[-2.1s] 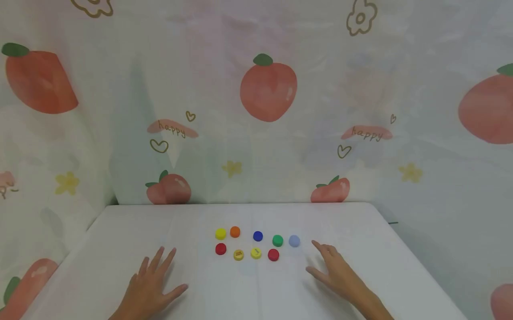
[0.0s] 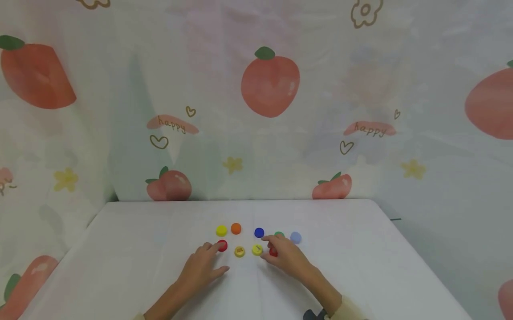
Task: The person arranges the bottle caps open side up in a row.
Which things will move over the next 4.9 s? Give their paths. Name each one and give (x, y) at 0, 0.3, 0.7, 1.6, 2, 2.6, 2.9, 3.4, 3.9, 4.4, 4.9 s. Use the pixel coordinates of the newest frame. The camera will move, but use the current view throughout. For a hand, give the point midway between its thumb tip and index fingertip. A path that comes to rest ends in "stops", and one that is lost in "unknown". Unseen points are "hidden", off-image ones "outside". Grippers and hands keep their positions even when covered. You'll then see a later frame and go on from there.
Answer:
gold bottle cap: (240, 252) (240, 252) (240, 252) (240, 252) (240, 252) (240, 252) (239, 253) (239, 254) (232, 258) (220, 261) (213, 266)
left hand: (236, 258) (238, 257) (237, 256) (243, 254) (242, 254) (243, 254) (245, 255) (245, 256) (240, 257) (230, 262) (222, 267)
right hand: (270, 247) (263, 246) (257, 248) (253, 252) (253, 252) (251, 253) (249, 254) (248, 256) (242, 257) (233, 260) (226, 265)

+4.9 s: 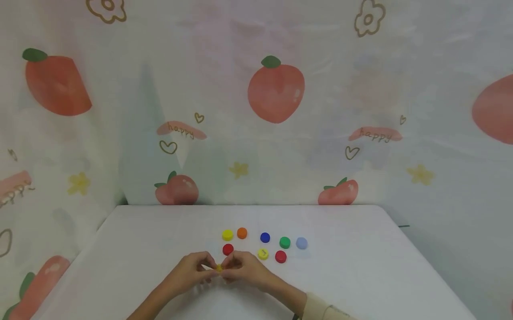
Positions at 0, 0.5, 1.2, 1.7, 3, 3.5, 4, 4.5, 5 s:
gold bottle cap: (219, 268) (213, 281) (208, 286) (208, 290) stops
left hand: (228, 270) (222, 281) (216, 287) (216, 291) (220, 254) (224, 247) (228, 252) (232, 253) (233, 252)
right hand: (232, 268) (226, 280) (220, 285) (219, 289) (233, 258) (241, 252) stops

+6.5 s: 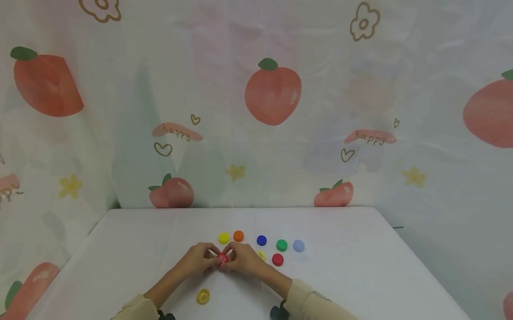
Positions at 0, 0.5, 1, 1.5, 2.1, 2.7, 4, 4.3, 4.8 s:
red bottle cap: (223, 259) (221, 259) (220, 263) (222, 268) (226, 271) (225, 279) (225, 289) stops
left hand: (232, 258) (231, 260) (230, 264) (232, 269) (234, 270) (235, 277) (236, 279) (237, 275) (235, 268)
right hand: (232, 260) (234, 260) (236, 261) (235, 266) (237, 273) (237, 281) (237, 286) (240, 278) (244, 265)

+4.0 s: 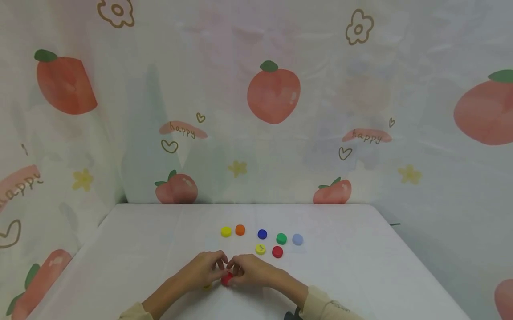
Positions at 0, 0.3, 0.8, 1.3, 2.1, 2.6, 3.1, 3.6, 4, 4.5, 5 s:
left hand: (237, 268) (238, 264) (237, 258) (236, 251) (230, 241) (229, 236) (231, 232) (231, 230) (233, 232) (233, 234) (233, 237)
right hand: (238, 275) (242, 268) (245, 256) (247, 248) (241, 237) (240, 232) (238, 231) (238, 231) (238, 232) (237, 234) (238, 236)

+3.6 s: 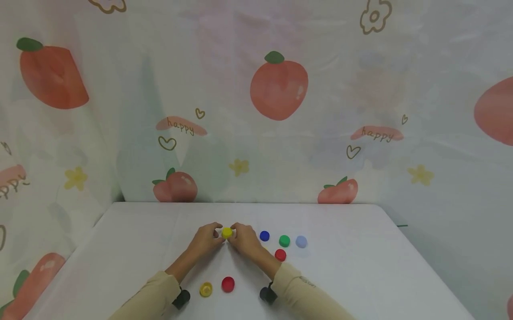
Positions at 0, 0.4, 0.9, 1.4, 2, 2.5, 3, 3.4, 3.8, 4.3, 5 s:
bright yellow bottle cap: (227, 233) (227, 232) (227, 234) (226, 237) (228, 244) (230, 246) (236, 255) (242, 257) (244, 264) (245, 276) (244, 281)
left hand: (233, 232) (234, 234) (234, 236) (235, 240) (235, 243) (240, 246) (248, 255) (251, 259) (251, 261) (252, 270) (251, 274)
right hand: (239, 233) (239, 234) (239, 236) (239, 239) (240, 246) (242, 248) (247, 257) (251, 259) (253, 267) (253, 277) (252, 283)

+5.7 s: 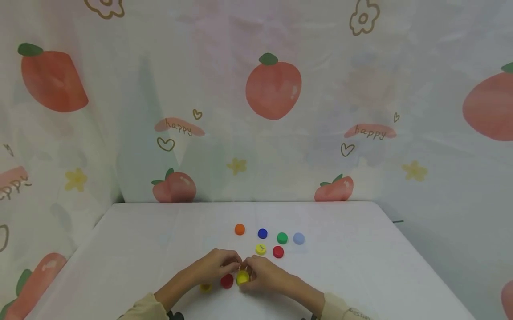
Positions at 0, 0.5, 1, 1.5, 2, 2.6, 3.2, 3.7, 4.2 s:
left hand: (250, 267) (247, 251) (243, 241) (243, 235) (242, 230) stops
right hand: (250, 278) (253, 253) (254, 237) (253, 232) stops

